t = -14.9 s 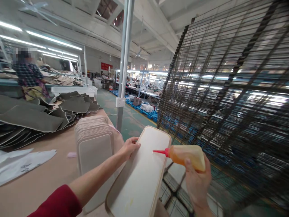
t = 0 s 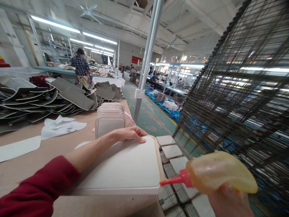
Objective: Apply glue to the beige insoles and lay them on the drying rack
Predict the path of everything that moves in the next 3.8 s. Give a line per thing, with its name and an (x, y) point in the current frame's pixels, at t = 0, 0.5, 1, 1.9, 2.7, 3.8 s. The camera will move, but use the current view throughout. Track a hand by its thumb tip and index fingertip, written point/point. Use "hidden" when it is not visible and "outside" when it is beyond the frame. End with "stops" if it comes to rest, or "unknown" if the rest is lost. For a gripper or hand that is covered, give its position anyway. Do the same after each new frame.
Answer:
glue squeeze bottle with red nozzle: hidden (223, 174) (221, 174) (199, 157) (189, 154) (196, 166)
beige rounded insole: (118, 168) (119, 167) (122, 168) (122, 168) (122, 170) (132, 161)
left hand: (146, 144)/(151, 145) (145, 137)/(149, 138) (145, 134)/(148, 133) (140, 130)/(137, 129) (138, 127)/(134, 128) (140, 121)/(138, 123)

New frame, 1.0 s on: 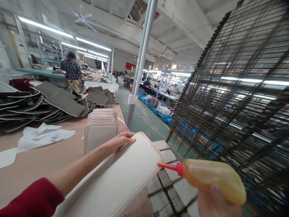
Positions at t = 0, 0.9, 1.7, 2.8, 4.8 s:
glue squeeze bottle with red nozzle: (211, 179) (190, 163) (181, 161) (187, 173) hidden
beige rounded insole: (113, 181) (113, 182) (114, 184) (125, 172) (146, 148)
left hand: (137, 141)/(141, 140) (132, 137)/(130, 136) (131, 134)/(126, 135) (133, 128)/(131, 130) (132, 125)/(134, 125)
right hand: (208, 180)/(214, 178) (191, 162)/(196, 158) (181, 159)/(185, 158) (188, 176)/(190, 173) unknown

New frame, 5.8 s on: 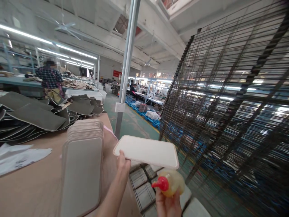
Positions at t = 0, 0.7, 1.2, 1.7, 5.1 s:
glue squeeze bottle with red nozzle: (171, 183) (163, 176) hidden hidden (213, 200)
beige rounded insole: (146, 151) (146, 165) (146, 175) (132, 183) (120, 194)
left hand: (123, 150)/(122, 146) (122, 191)/(123, 182) (149, 152)/(150, 142) (141, 164)/(146, 163) (122, 170)/(133, 159)
right hand: (175, 187)/(172, 177) (169, 177)/(164, 173) unknown

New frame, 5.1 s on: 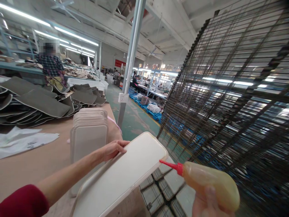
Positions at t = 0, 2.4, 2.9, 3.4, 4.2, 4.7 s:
glue squeeze bottle with red nozzle: (209, 184) (190, 185) (186, 187) (181, 190) (168, 176) (168, 165)
beige rounded insole: (124, 175) (132, 168) (134, 161) (134, 155) (139, 162) (141, 162)
left hand: (126, 155)/(137, 146) (133, 143)/(137, 139) (134, 139)/(138, 134) (133, 136)/(136, 132) (140, 143)/(144, 137) (140, 142)/(146, 135)
right hand: (195, 189)/(212, 190) (184, 187)/(192, 185) unknown

